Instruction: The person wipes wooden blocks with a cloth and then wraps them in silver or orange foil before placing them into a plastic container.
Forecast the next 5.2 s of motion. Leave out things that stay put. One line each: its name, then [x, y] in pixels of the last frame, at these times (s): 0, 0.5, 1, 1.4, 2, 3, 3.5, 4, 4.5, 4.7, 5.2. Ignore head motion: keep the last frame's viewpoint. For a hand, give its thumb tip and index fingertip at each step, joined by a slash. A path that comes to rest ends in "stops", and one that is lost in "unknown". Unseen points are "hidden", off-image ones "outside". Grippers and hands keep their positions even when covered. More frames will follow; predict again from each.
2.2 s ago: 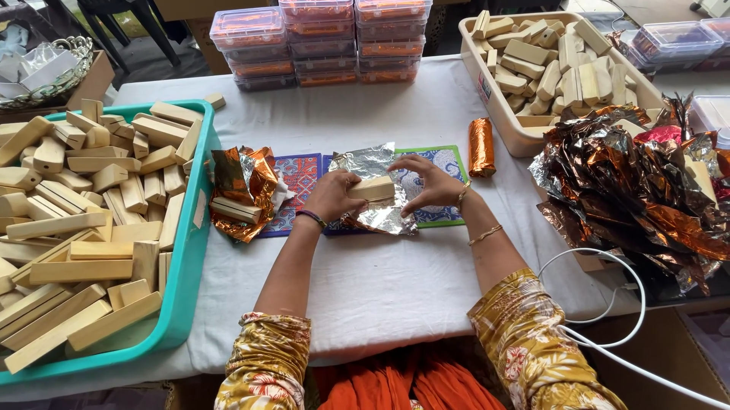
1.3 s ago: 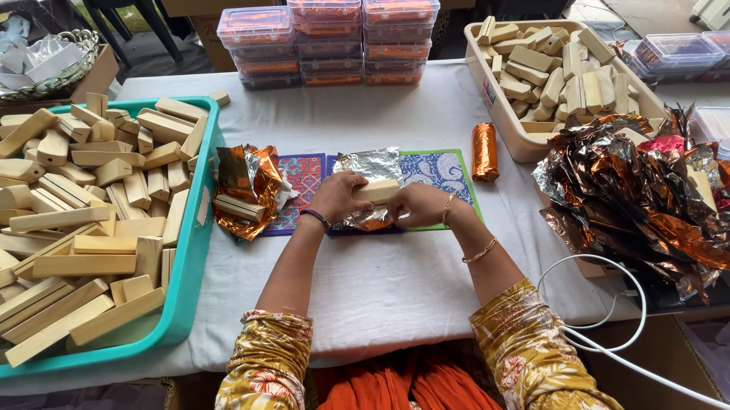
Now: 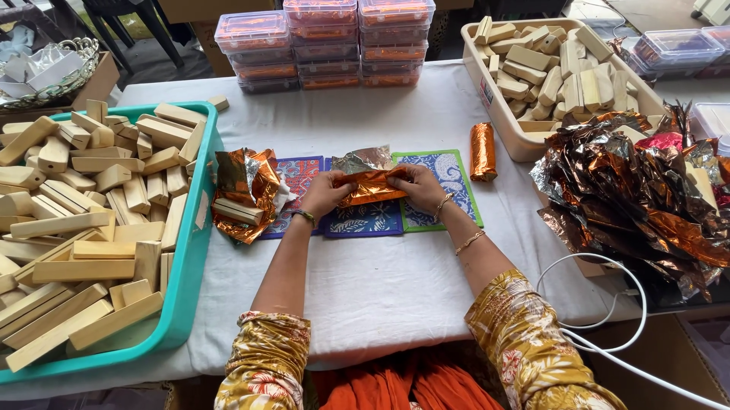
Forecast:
left hand: [356, 185]/[354, 184] [381, 207]/[371, 190] [376, 207]/[371, 189] [378, 207]/[371, 190] [376, 213]/[365, 193] [367, 200]/[357, 191] [362, 189]/[353, 187] [361, 185]/[351, 185] [358, 182]/[350, 185] [358, 180]/[350, 185] [360, 179]/[329, 147]
right hand: [388, 181]/[387, 179] [385, 183]/[387, 178] [391, 180]/[392, 165] [391, 209]/[386, 178] [382, 204]/[383, 188] [380, 194]/[384, 186] [378, 179]/[386, 182] [380, 182]/[388, 181] [381, 182]/[386, 180] [382, 180]/[386, 178] [382, 175]/[388, 157]

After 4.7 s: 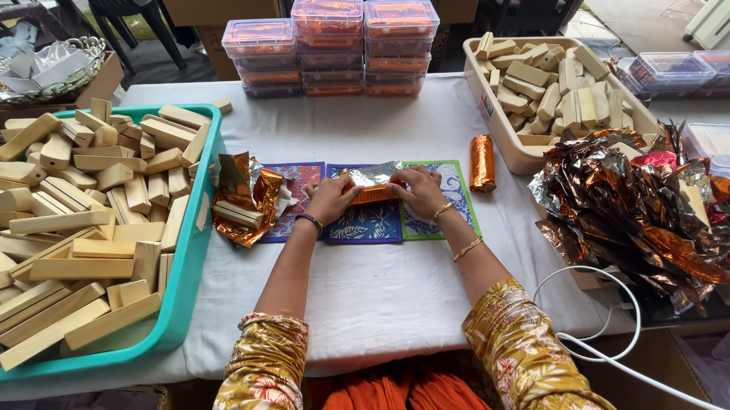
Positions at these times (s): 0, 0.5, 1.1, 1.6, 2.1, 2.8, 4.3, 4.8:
orange and silver foil wrapper: [372, 188] [372, 193] [368, 196] [375, 200] [372, 198] [372, 199] [368, 206] [368, 204]
left hand: [363, 188]/[355, 193] [364, 187]/[334, 154] [366, 190]/[337, 157] [362, 193]/[358, 192] [364, 213]/[367, 188] [359, 193]/[356, 187] unknown
right hand: [387, 188]/[391, 187] [387, 183]/[393, 166] [384, 189]/[389, 181] [387, 212]/[388, 193] [389, 202]/[388, 191] [387, 199]/[391, 172] [389, 192]/[391, 174] [391, 181]/[390, 170]

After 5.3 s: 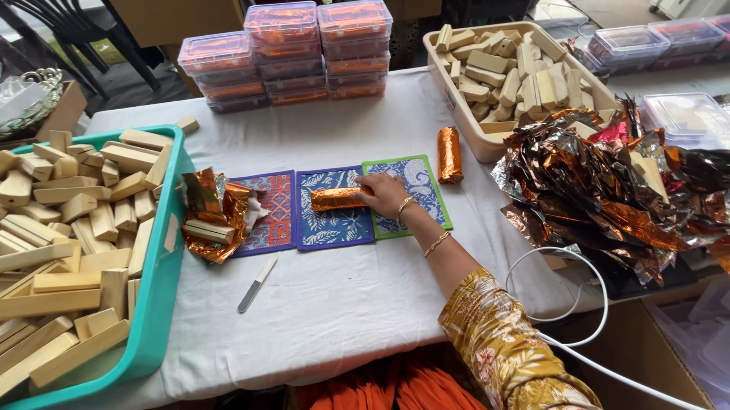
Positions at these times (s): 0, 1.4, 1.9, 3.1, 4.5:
orange and silver foil wrapper: [341, 198] [337, 202] [342, 200] [331, 209] [344, 216]
clear plastic container with hinged lid: hidden [316, 148] [323, 154] [342, 202] [358, 196]
left hand: [130, 298]/[75, 265] [319, 176]/[310, 156] [320, 169]/[317, 167] [319, 146]/[316, 146] [323, 157]/[330, 163]
right hand: [351, 193]/[354, 181] [351, 205]/[356, 196] [353, 206]/[356, 197] [353, 212]/[354, 200] [451, 150]/[457, 153]

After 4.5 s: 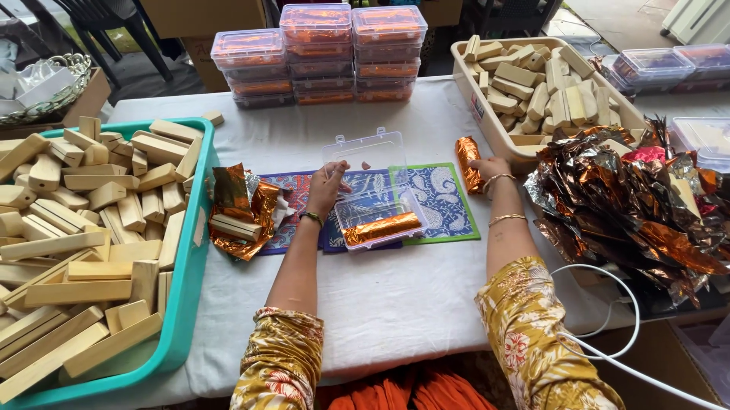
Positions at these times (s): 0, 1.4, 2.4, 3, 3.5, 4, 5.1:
orange and silver foil wrapper: [469, 165] [462, 165] [381, 179] [422, 166] [429, 164] [451, 143] [436, 167]
pair of wooden blocks: hidden hidden [352, 224] [352, 224] [367, 195] [371, 199] [373, 182]
left hand: [344, 163]/[350, 169] [347, 167]/[348, 173] [334, 156]/[331, 151] [359, 223]/[327, 191] [354, 200]/[352, 189] [351, 203]/[356, 194] [372, 198]/[368, 181]
right hand: [469, 162]/[475, 165] [460, 166]/[472, 164] [400, 170]/[396, 163] [451, 148]/[445, 149] [442, 157]/[437, 161] [465, 143]/[448, 135] [458, 145]/[448, 144]

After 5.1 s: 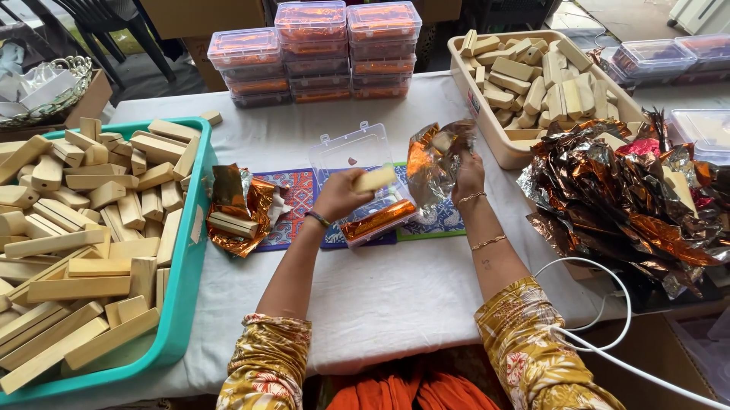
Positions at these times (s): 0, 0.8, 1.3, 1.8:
orange and silver foil wrapper: [437, 163] [395, 205] stops
pair of wooden blocks: [374, 179] [358, 158] [365, 159] [382, 161]
left hand: [374, 194]/[369, 178] [351, 154]/[343, 133] [366, 161]/[376, 157] [375, 162]/[373, 160]
right hand: [460, 141]/[450, 140] [369, 214]/[384, 142] [386, 203]/[393, 135] [388, 177]/[384, 164]

